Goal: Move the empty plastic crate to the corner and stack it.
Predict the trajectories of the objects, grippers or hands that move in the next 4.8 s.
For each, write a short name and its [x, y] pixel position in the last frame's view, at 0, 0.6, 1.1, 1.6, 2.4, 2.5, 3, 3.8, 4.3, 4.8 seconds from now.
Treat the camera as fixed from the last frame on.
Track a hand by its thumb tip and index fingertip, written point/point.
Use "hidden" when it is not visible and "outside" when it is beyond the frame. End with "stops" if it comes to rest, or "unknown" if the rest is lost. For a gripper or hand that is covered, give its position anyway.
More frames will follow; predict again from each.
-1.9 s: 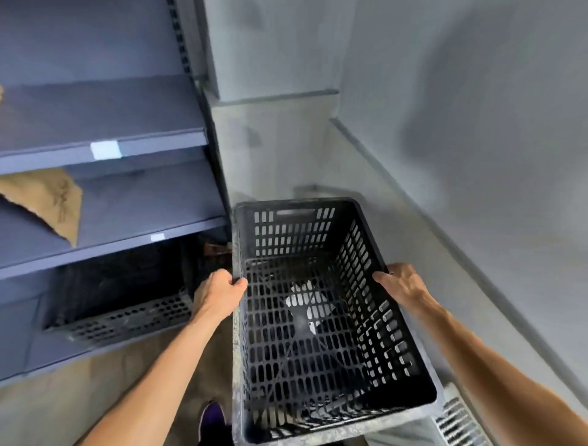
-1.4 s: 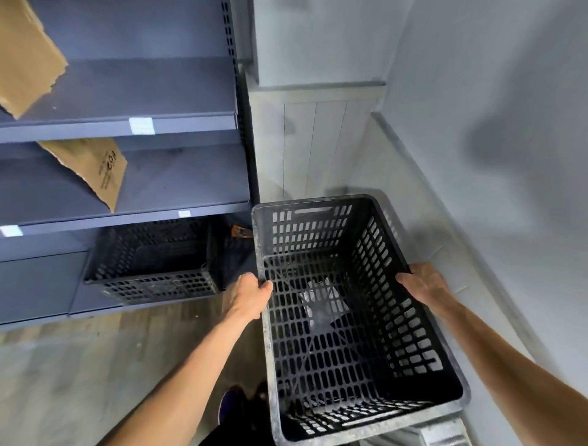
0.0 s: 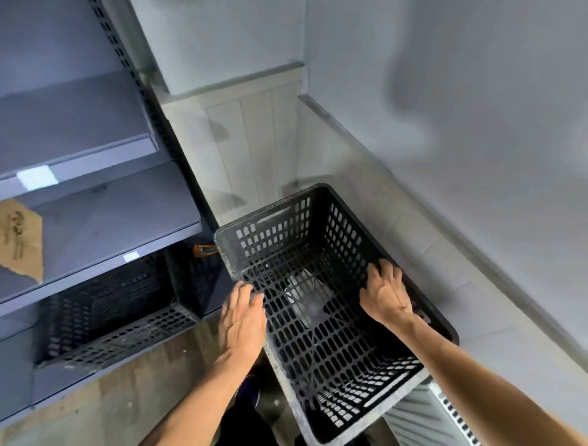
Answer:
large black slotted crate with rounded rim: [326, 308] [304, 298] [303, 307] [295, 302] [300, 289] [299, 289] [296, 288] [297, 289] [298, 281] [301, 281]
left hand: [261, 322]/[258, 305] [262, 333]/[268, 319] [267, 343]/[270, 329] [267, 344]/[271, 329] [255, 304]/[263, 297] [255, 303]/[261, 297] [253, 304]/[255, 294] [250, 298]/[250, 281] [251, 294]/[249, 277] [254, 292]/[250, 278]
right hand: [369, 291]/[372, 271] [293, 349]/[304, 335] [283, 391]/[292, 386] [280, 416]/[299, 386] [273, 362]/[286, 360] [276, 359]/[288, 360] [264, 357]/[289, 349] [270, 344]/[282, 340] [275, 339]/[286, 337] [276, 335]/[291, 332]

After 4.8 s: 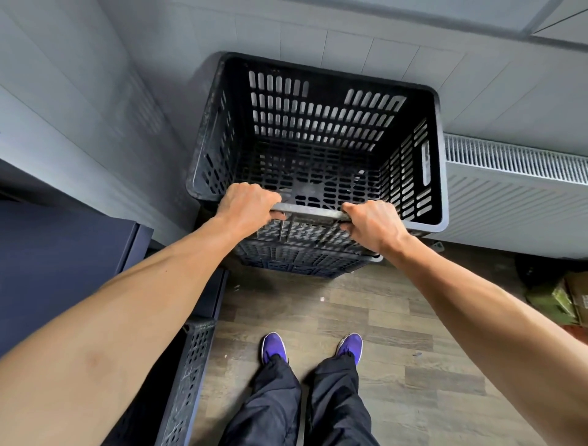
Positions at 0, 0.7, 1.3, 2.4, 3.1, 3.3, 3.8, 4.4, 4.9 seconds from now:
left hand: [288, 211]/[268, 206] [286, 221]/[266, 214] [288, 214]/[269, 209] [290, 222]/[275, 217] [293, 221]/[271, 215] [292, 221]/[271, 215] [293, 223]/[273, 213] [297, 222]/[272, 220] [296, 222]/[276, 219]
right hand: [341, 219]/[346, 206] [342, 226]/[348, 216] [342, 225]/[357, 219] [346, 229]/[363, 222] [326, 225]/[338, 215] [327, 225]/[339, 213] [330, 228]/[345, 219] [345, 232]/[370, 227] [347, 229]/[372, 228]

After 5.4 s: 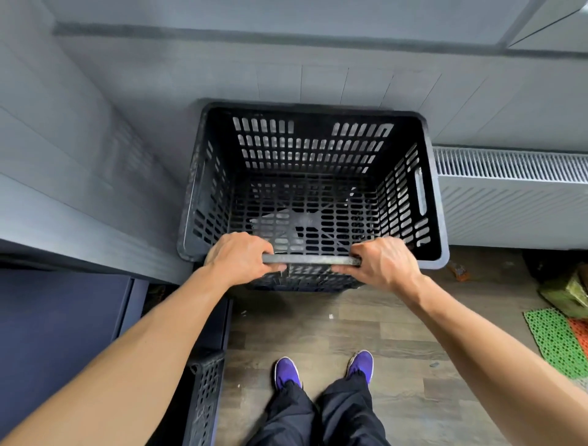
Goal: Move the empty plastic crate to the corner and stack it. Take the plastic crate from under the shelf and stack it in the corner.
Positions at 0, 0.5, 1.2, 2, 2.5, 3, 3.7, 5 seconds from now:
large black slotted crate with rounded rim: [311, 195] [308, 196] [315, 192] [311, 191] [311, 194] [304, 181] stops
left hand: [287, 262]/[267, 260] [291, 265]/[273, 253] [220, 198]/[214, 168] [203, 205]/[195, 151] [218, 194]/[197, 152] [254, 240]/[227, 206] [261, 431]/[218, 402] outside
right hand: [334, 266]/[362, 259] [330, 267]/[352, 259] [404, 208]/[406, 195] [423, 220]/[405, 195] [422, 213]/[404, 195] [376, 239]/[375, 222] [325, 345]/[306, 327] outside

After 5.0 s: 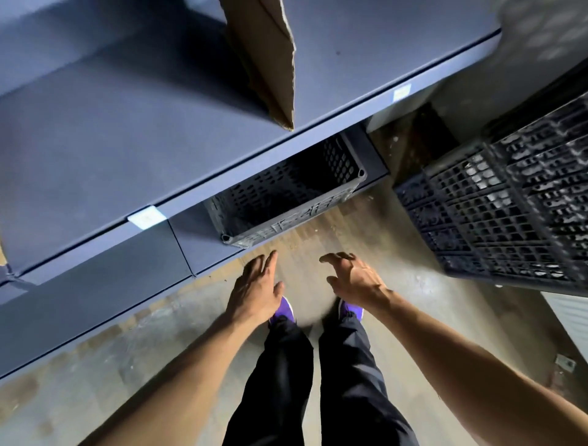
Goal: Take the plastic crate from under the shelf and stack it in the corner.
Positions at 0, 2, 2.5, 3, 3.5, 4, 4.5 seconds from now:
black crate with round emblem and corner pegs: [287, 193] [303, 263] [329, 311] [389, 306] [522, 286] outside outside
left hand: [282, 278]/[272, 244] [302, 262]/[298, 251] [359, 330]/[333, 320] [449, 430]/[452, 409] unknown
right hand: [328, 276]/[321, 255] [348, 251]/[351, 245] [404, 368]/[401, 332] outside unknown

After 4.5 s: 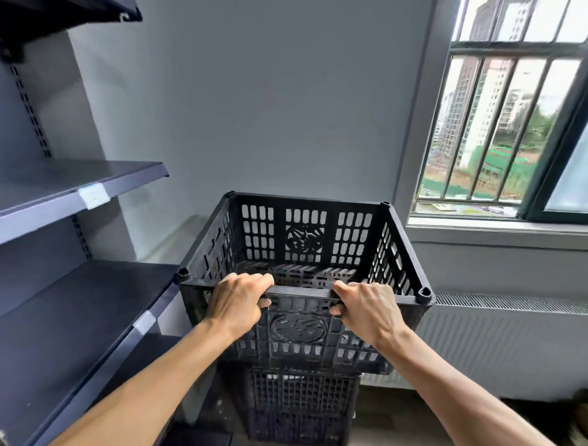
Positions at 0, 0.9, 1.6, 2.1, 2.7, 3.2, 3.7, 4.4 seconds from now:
black crate with round emblem and corner pegs: [303, 280] [316, 248] [312, 247] [311, 250] [308, 249] stops
left hand: [267, 299]/[267, 292] [293, 258]/[293, 254] [296, 256]/[290, 253] [294, 256]/[289, 252] [285, 256]/[277, 255] stops
right hand: [332, 306]/[341, 292] [332, 257]/[340, 252] [329, 261]/[336, 256] [328, 264]/[339, 258] stops

